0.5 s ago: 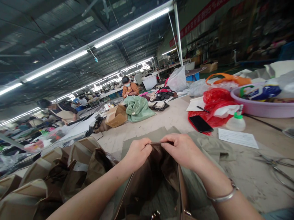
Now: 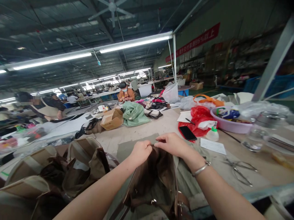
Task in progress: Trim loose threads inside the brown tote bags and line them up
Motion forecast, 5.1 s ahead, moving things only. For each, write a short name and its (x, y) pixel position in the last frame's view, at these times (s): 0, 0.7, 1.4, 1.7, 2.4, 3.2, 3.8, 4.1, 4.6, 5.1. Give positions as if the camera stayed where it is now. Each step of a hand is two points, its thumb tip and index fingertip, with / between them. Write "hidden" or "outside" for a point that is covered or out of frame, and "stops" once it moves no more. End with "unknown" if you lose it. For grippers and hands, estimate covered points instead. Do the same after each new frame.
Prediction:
right hand: (157, 145)/(156, 143) (153, 147)/(155, 148) (160, 150)/(163, 153) (159, 150)/(162, 153) (157, 151)/(161, 151) (152, 145)/(154, 147) (151, 145)/(157, 145) (150, 145)/(156, 145) (150, 146)/(156, 149) (172, 146)/(168, 145)

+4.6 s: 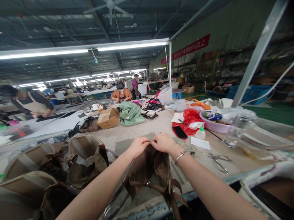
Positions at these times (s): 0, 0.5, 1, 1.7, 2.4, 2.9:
left hand: (148, 143)/(151, 144) (148, 142)/(151, 144) (148, 142)/(151, 144) (149, 143)/(152, 144) (149, 144)/(154, 141) (156, 143)/(157, 145)
right hand: (150, 142)/(155, 144) (169, 141)/(165, 141) (160, 142)/(162, 147) (161, 143)/(161, 145) (166, 144)/(163, 143) (172, 151)/(166, 151)

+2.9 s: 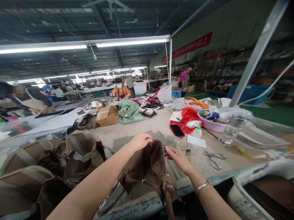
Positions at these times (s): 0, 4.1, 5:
brown tote bag: (146, 170) (136, 175) (136, 175)
left hand: (152, 141)/(153, 142) (123, 174)/(123, 160) (121, 166)/(124, 158)

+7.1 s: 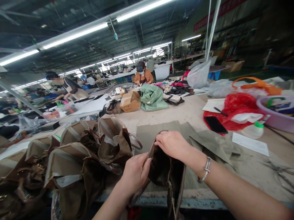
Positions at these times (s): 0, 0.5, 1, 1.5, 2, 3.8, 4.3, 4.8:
brown tote bag: (166, 170) (167, 168) (166, 167) (168, 168) (169, 168) hidden hidden (161, 163)
left hand: (150, 160)/(153, 157) (153, 148)/(151, 147) (153, 147)/(150, 152) stops
right hand: (156, 141)/(160, 143) (158, 140)/(161, 142) (158, 138)/(161, 140) (160, 142)/(163, 143) (164, 148)/(167, 146) unknown

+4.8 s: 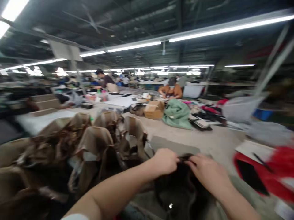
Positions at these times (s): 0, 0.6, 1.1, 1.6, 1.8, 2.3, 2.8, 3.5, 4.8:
brown tote bag: (177, 188) (185, 196) (184, 194) (184, 191) (183, 190) (181, 188) (180, 188) outside (215, 215)
left hand: (181, 164)/(176, 166) (181, 161)/(175, 162) (187, 165)/(181, 161) (189, 159)/(182, 161) (189, 159)/(182, 160) (189, 159)/(183, 157) (192, 154)/(183, 155) (183, 166)/(178, 172) (232, 191)/(220, 187)
right hand: (191, 162)/(193, 167) (193, 159)/(191, 152) (193, 158)/(194, 158) (196, 157)/(194, 151) (196, 157)/(193, 152) (228, 197)/(227, 179) unknown

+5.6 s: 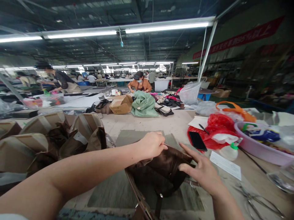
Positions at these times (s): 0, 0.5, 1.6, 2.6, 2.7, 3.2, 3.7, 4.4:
brown tote bag: (157, 178) (155, 178) (154, 180) (165, 185) (165, 185) (164, 185) (162, 185) (161, 193)
left hand: (168, 148)/(161, 148) (165, 156)/(158, 149) (161, 144)/(155, 145) (163, 148)/(158, 149) (164, 147)/(158, 148) (162, 146)/(157, 147) (158, 157)/(156, 136) (157, 154)/(154, 152)
right hand: (179, 162)/(180, 144) (176, 150)/(175, 150) (169, 152)/(170, 145) (182, 161)/(186, 168) (182, 162)/(186, 170) (176, 170)/(176, 161) (171, 152)/(177, 161) (170, 164)/(182, 177)

